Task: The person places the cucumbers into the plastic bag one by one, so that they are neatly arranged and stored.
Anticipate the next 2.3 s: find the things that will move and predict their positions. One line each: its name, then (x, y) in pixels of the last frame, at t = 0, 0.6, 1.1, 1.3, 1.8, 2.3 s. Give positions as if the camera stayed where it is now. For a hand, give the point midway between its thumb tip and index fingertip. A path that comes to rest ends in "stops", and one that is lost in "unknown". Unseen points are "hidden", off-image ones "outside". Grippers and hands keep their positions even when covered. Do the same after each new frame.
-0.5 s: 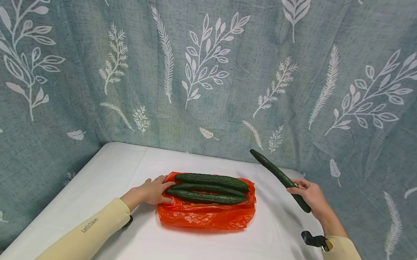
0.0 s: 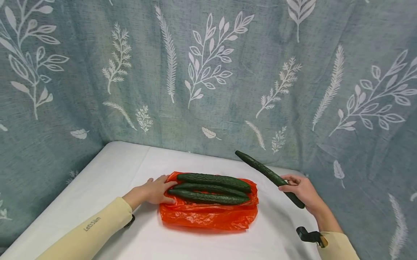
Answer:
long green cucumber: (271, 176) (254, 177) (238, 181) (232, 184) (222, 186) hidden
right hand: (280, 180) (266, 180) (252, 182) (247, 184) (237, 186) unknown

